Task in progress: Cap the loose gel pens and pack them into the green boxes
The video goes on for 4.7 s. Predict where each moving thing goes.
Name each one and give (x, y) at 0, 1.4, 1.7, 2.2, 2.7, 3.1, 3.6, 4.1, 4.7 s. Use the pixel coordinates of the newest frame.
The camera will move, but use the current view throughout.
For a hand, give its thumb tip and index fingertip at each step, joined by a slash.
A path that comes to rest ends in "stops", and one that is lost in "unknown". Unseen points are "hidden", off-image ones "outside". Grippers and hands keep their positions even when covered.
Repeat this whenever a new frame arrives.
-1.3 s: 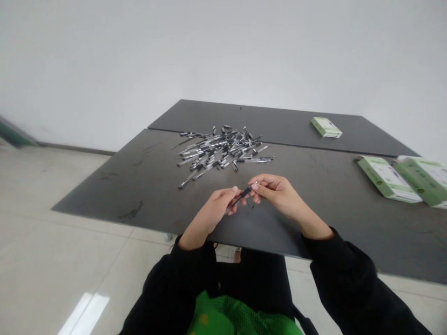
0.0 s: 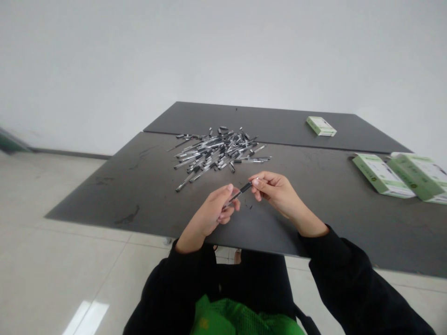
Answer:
black gel pen: (237, 194) (239, 192) (228, 186) (211, 182) (213, 184) (216, 188) (217, 190) (220, 193) (221, 192)
clear pen cap with black clip: (232, 167) (232, 167) (232, 167) (237, 168) (240, 163) (240, 176) (240, 179) (243, 183) (235, 186)
left hand: (239, 187)/(239, 195) (239, 191)/(238, 205) (227, 187)/(231, 195) (209, 183)/(215, 184) (212, 185)/(217, 186) (213, 190)/(217, 190) (214, 192)/(218, 191) (217, 194)/(221, 194) (216, 195)/(222, 194)
right hand: (251, 181)/(249, 181) (251, 181)/(249, 181) (243, 175)/(242, 172) (233, 170)/(233, 169) (244, 169)/(243, 171) (245, 178)/(245, 179) (246, 183)/(246, 183) (250, 185)/(249, 185) (239, 182)/(241, 183)

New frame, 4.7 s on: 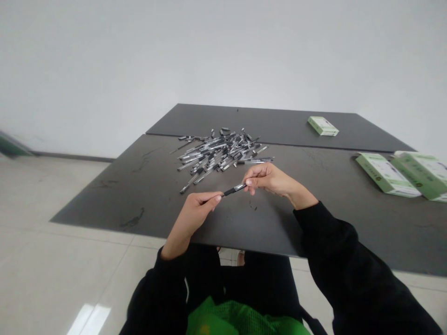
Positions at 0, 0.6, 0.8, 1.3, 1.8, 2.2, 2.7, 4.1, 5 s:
black gel pen: (226, 194) (245, 184) (310, 168) (344, 172) (342, 174) (344, 174) hidden (353, 177) (353, 177)
black gel pen: hidden hidden hidden hidden hidden hidden (192, 171) (199, 156) (240, 162)
clear pen cap with black clip: (240, 187) (252, 168) (310, 151) (338, 162) (336, 164) (337, 164) hidden hidden hidden
thin ink refill: hidden hidden hidden hidden hidden hidden hidden (275, 143) (274, 155)
left hand: (221, 197)/(226, 195) (236, 191)/(237, 194) (235, 197)/(238, 197) (234, 202)/(238, 203) (204, 187)/(209, 188) (190, 170)/(185, 178) (196, 176)/(194, 176) (209, 157)/(209, 164) (249, 162)/(246, 170)
right hand: (245, 184)/(246, 184) (243, 176)/(245, 187) (300, 160)/(303, 172) (335, 170)/(339, 174) (334, 169)/(340, 173) (332, 165)/(348, 168) (333, 162)/(336, 160) (283, 150)/(282, 153) (271, 155)/(270, 152)

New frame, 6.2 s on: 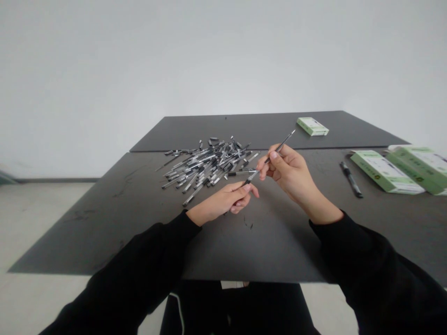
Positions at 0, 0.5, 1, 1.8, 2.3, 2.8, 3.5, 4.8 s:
black gel pen: (242, 187) (241, 188) (242, 190) (156, 150) (177, 156) (192, 178) (200, 181) (214, 187)
left hand: (253, 187)/(257, 198) (252, 186)/(255, 198) (250, 187)/(249, 205) (150, 135)/(162, 145) (181, 145)/(188, 158) (204, 165)/(206, 180) (208, 171)/(210, 184) (224, 184)/(222, 198)
right hand: (270, 151)/(270, 155) (270, 151)/(270, 155) (264, 157)/(265, 161) (237, 185)/(227, 183) (229, 179)/(228, 179) (232, 176)/(231, 180) (244, 181)/(239, 181) (230, 180)/(229, 176)

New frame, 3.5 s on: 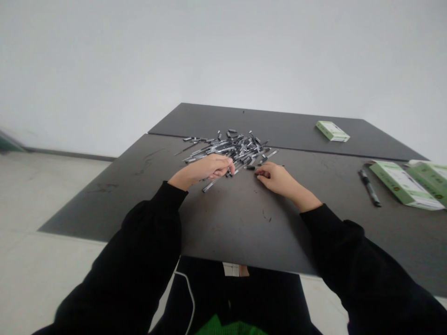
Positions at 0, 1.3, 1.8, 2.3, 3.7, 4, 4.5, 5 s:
black gel pen: (222, 170) (235, 178) (236, 181) (235, 182) (248, 170) (247, 170) (249, 166) (250, 165)
left hand: (232, 161)/(232, 174) (245, 176)/(242, 189) (247, 181)/(243, 192) (248, 176)/(248, 189) (252, 169)/(251, 180) (249, 165)/(250, 176) (251, 168)/(249, 169) (250, 164)/(252, 170)
right hand: (260, 177)/(255, 176) (255, 172)/(253, 169) (252, 179)/(251, 176) (250, 176)/(255, 174) (265, 161)/(266, 160) (263, 162)/(264, 160) (266, 159)/(268, 160) (267, 158)/(270, 159)

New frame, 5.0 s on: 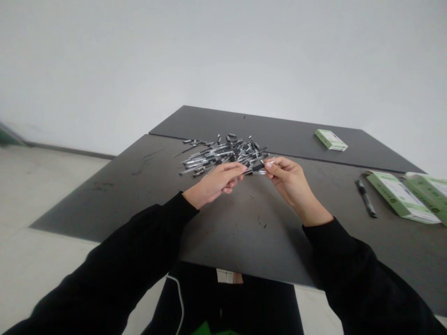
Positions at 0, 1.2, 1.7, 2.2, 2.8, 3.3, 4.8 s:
black gel pen: (247, 170) (235, 170) (238, 171) (244, 172) (244, 172) (245, 172) (343, 188)
black gel pen: hidden (261, 178) (261, 178) (261, 178) (261, 178) (261, 178) (270, 186)
clear pen cap with black clip: hidden (277, 168) (278, 165) (270, 162) (270, 162) (264, 168) hidden
left hand: (248, 169)/(249, 175) (239, 166)/(240, 172) (241, 170)/(242, 175) (243, 172)/(242, 178) (243, 172)/(244, 177) (242, 172)/(242, 178) (250, 187)/(251, 199)
right hand: (265, 164)/(267, 165) (275, 170)/(270, 165) (277, 168)/(275, 166) (271, 159)/(273, 159) (273, 160)/(272, 160) (262, 168)/(264, 166) (340, 183)/(339, 188)

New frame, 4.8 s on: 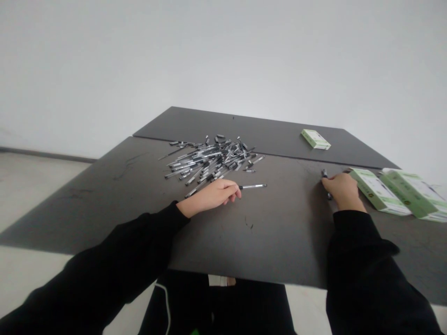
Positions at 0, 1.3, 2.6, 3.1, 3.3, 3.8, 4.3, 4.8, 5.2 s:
black gel pen: (250, 187) (227, 176) (222, 174) (222, 176) (226, 181) (226, 185) (228, 187) (218, 175) (180, 153)
clear pen cap with black clip: hidden hidden (238, 173) (256, 168) (250, 173) (248, 181) (246, 185) (292, 163) (280, 174)
left hand: (237, 188)/(239, 200) (239, 178)/(242, 180) (237, 171)/(229, 183) (235, 173)/(237, 186) (237, 180)/(238, 193) (235, 184)/(232, 196) (234, 187)/(229, 197) (234, 176)/(231, 187) (193, 142)/(194, 150)
right hand: (324, 181)/(324, 185) (233, 180)/(233, 185) (236, 172)/(239, 172) (258, 166)/(256, 164) (252, 173)/(250, 170) (246, 181)/(245, 180) (246, 183)/(245, 184) (289, 161)/(287, 160) (282, 174)/(285, 176)

